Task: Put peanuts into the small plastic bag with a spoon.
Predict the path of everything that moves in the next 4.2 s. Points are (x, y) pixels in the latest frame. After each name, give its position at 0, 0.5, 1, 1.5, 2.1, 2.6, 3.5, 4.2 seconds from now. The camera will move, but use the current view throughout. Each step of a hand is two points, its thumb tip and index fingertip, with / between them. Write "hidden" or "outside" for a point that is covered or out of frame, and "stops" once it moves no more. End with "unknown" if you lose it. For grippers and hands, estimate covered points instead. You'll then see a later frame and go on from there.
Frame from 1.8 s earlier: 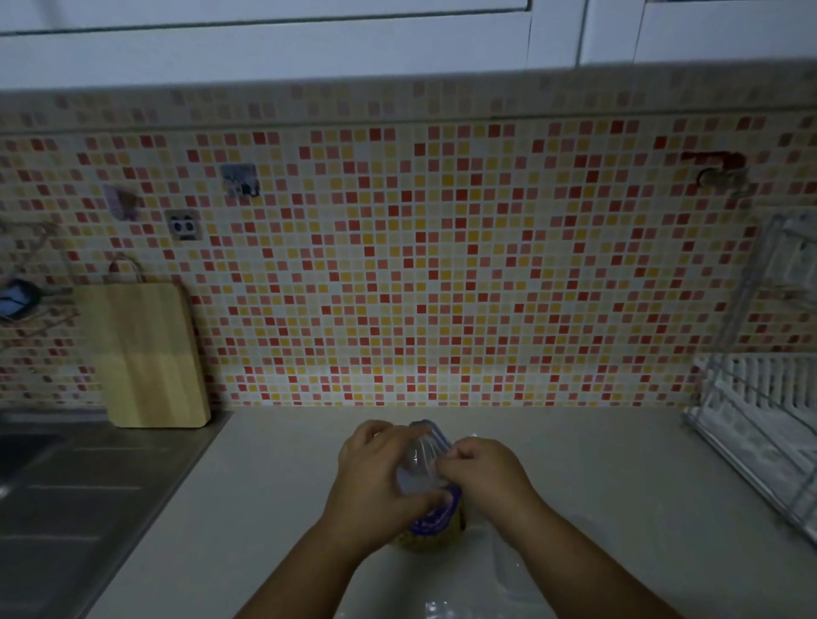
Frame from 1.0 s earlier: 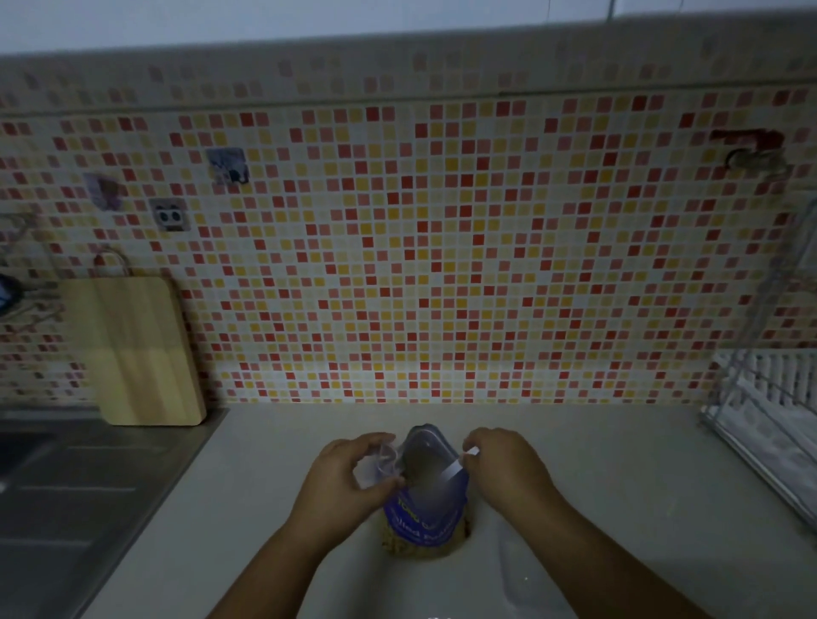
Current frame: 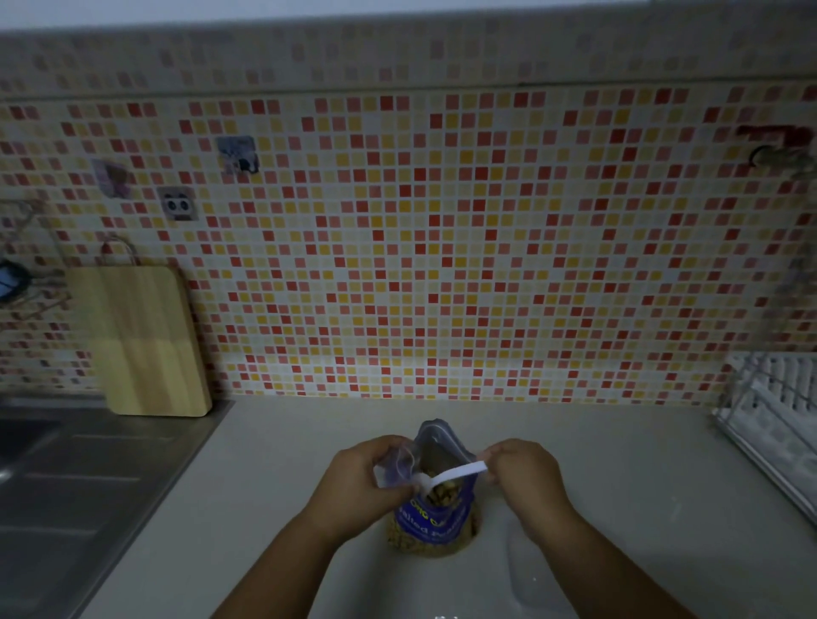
white plastic spoon: (454, 473) (474, 457) (454, 425) (454, 450) (434, 491) (466, 468) (473, 430) (451, 455)
small clear zip bag: (397, 468) (387, 463) (422, 447) (381, 469) (396, 467) (391, 460) (428, 448) (398, 450)
left hand: (418, 487)/(420, 456) (406, 475)/(404, 428) (447, 455)/(443, 419) (405, 456)/(398, 428) (415, 459)/(406, 433) (411, 453)/(403, 423) (441, 461)/(442, 430) (413, 431)/(398, 402)
right hand: (486, 462)/(477, 463) (528, 453)/(522, 453) (488, 390)/(474, 392) (478, 414)/(474, 411) (448, 474)/(438, 471) (508, 458)/(504, 451) (522, 417)/(512, 421) (474, 417)/(464, 415)

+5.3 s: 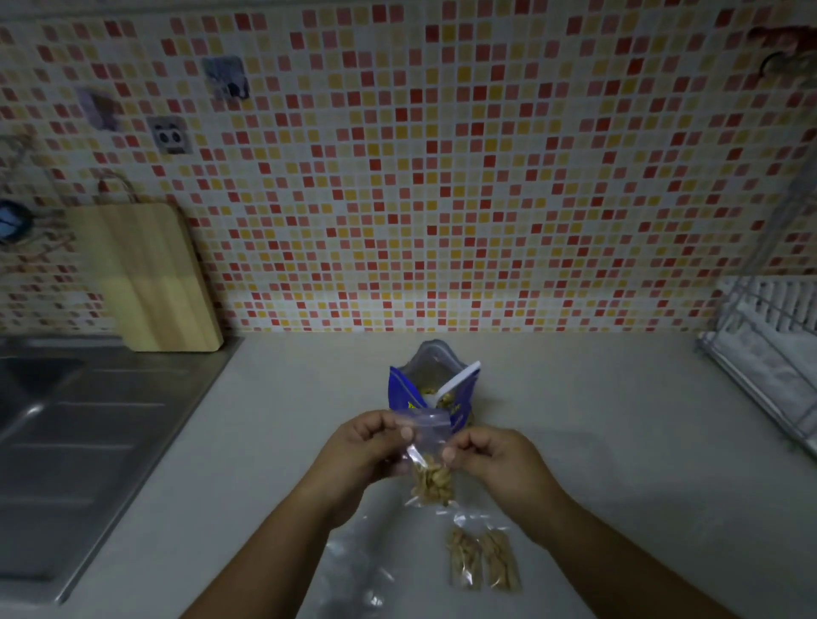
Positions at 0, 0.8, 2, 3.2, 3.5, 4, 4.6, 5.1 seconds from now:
white plastic spoon: (456, 382) (456, 382) (456, 382) (456, 382) (456, 382) (449, 384) (445, 388) (442, 392)
small clear zip bag: (431, 462) (432, 551) (426, 554) hidden hidden hidden hidden hidden
small clear zip bag: hidden hidden (391, 490) (432, 387) (430, 386) (403, 378) stops
left hand: (416, 434)/(420, 433) (416, 514)/(416, 514) (390, 457)/(395, 454) (454, 408)/(437, 366) (460, 409)/(450, 357) (428, 396)/(420, 366) (417, 401)/(410, 372) (421, 396)/(411, 369)
right hand: (441, 457)/(442, 463) (443, 576)/(459, 556) (406, 479)/(402, 479) (451, 376)/(446, 363) (451, 366)/(456, 350) (462, 357)/(468, 344) (449, 391)/(444, 379) (462, 365)/(454, 375)

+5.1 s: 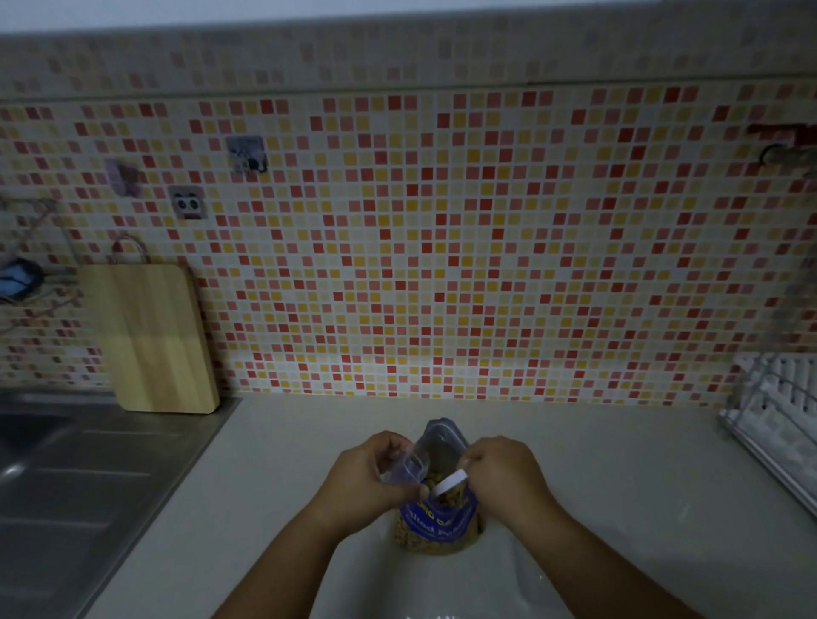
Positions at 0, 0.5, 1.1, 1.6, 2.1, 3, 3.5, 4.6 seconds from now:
white plastic spoon: (449, 482) (474, 468) (467, 432) (459, 455) (451, 484) (490, 436) (436, 424) (465, 478)
small clear zip bag: (405, 468) (392, 458) (425, 452) (394, 463) (399, 464) (419, 451) (423, 443) outside
left hand: (427, 490)/(416, 457) (415, 473)/(403, 442) (446, 470)/(430, 437) (423, 459)/(404, 431) (426, 459)/(409, 437) (439, 470)/(424, 425) (442, 442)/(427, 415) (423, 584)/(423, 585)
right hand: (472, 453)/(463, 462) (521, 481)/(523, 475) (510, 406)/(500, 404) (478, 415)/(473, 416) (467, 459)/(460, 465) (552, 423)/(550, 427) (436, 356)/(434, 363) (441, 611)/(459, 618)

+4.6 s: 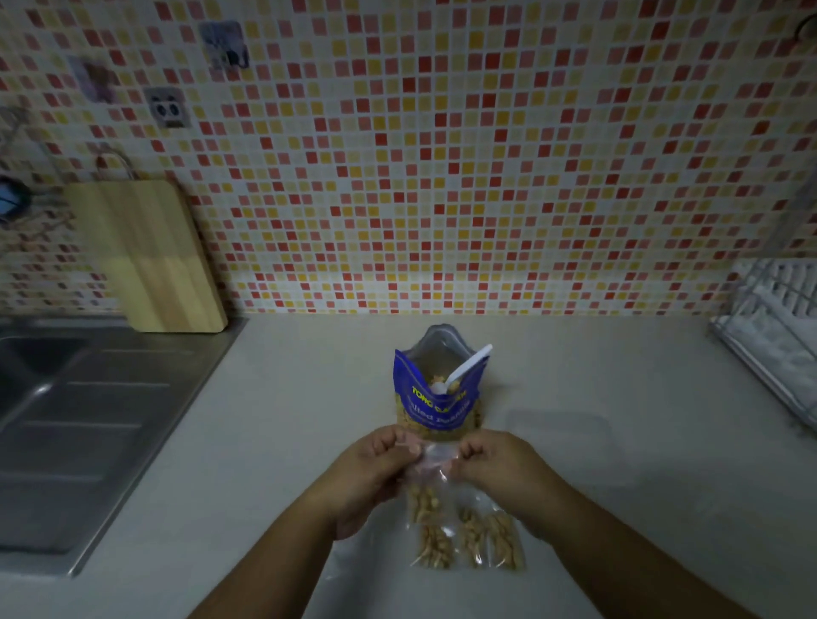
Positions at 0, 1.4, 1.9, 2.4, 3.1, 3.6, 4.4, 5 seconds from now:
white plastic spoon: (465, 368) (465, 368) (465, 368) (465, 368) (450, 372) (445, 376) (464, 356) (476, 345)
small clear zip bag: (428, 485) (440, 528) (438, 532) (434, 503) stops
small clear zip bag: (345, 562) (352, 531) (360, 524) (407, 435) (418, 394) (423, 395) (401, 362) (397, 359)
left hand: (426, 449)/(426, 450) (342, 492)/(339, 503) (355, 485)/(351, 492) (392, 424)/(408, 417) (415, 403)/(407, 401) (428, 390)/(426, 386) (400, 368)/(394, 373) (420, 378)/(414, 349)
right hand: (441, 471)/(457, 475) (453, 465)/(455, 456) (419, 480)/(418, 466) (418, 436)/(420, 447) (480, 349)/(473, 338) (449, 375)/(458, 349) (513, 335)/(498, 339) (525, 341)/(520, 347)

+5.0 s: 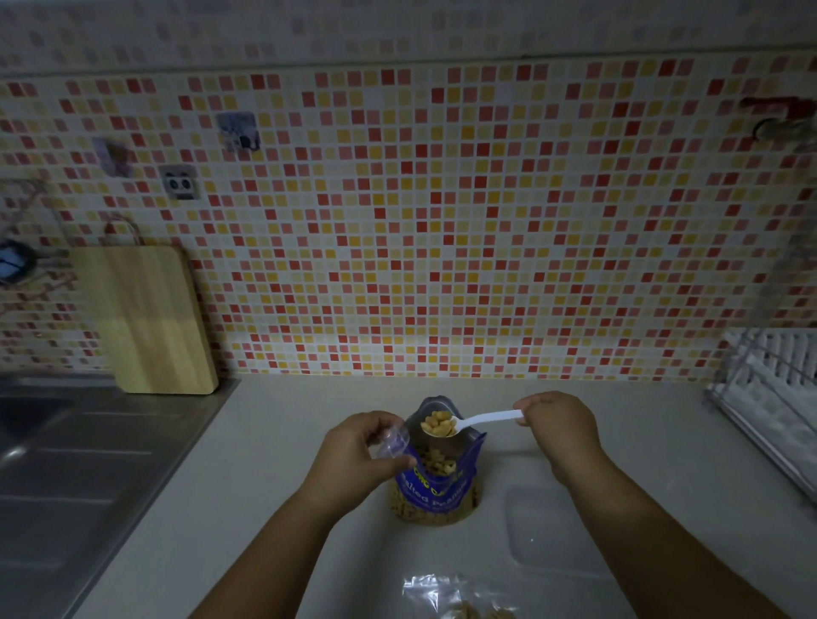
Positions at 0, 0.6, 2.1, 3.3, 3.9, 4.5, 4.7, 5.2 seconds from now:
white plastic spoon: (472, 420) (469, 415) (446, 451) (468, 394) (455, 339) (461, 424) (463, 446) (463, 446)
small clear zip bag: (391, 444) (423, 418) (388, 415) (434, 412) (402, 400) (391, 460) (391, 509) outside
left hand: (415, 460)/(409, 428) (442, 439)/(426, 399) (412, 419)/(394, 392) (452, 432)/(432, 399) (430, 394)/(405, 381) (422, 420)/(396, 407) (430, 451)/(402, 432) (369, 572)/(378, 575)
right hand: (522, 417)/(517, 422) (514, 406)/(515, 411) (453, 433)/(445, 431) (519, 363)/(504, 371) (479, 278)/(469, 280) (405, 469)/(412, 455) (406, 483)/(413, 502) (392, 589)/(397, 597)

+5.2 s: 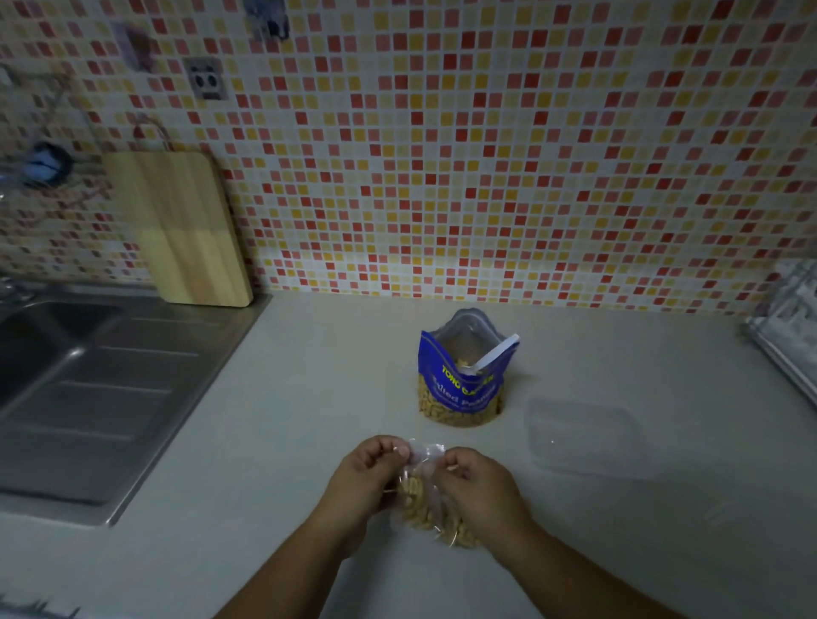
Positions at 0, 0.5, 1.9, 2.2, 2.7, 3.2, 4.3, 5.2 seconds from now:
small clear zip bag: (416, 485) (399, 489) (489, 507) stops
small zip bag of peanuts: (521, 512) (521, 512) (529, 519) (545, 501) (557, 451) (550, 436) (560, 533) (553, 553)
left hand: (405, 452)/(413, 455) (399, 468)/(406, 469) (509, 471)/(515, 465) (525, 469)/(525, 472) (542, 416)/(540, 420) (531, 401)/(528, 410) (532, 481)/(525, 481) (494, 465)/(497, 464)
right hand: (425, 467)/(430, 473) (431, 507)/(436, 497) (535, 486)/(531, 482) (549, 481)/(544, 480) (559, 426)/(552, 422) (555, 413)/(547, 412) (571, 506)/(571, 502) (511, 474)/(505, 475)

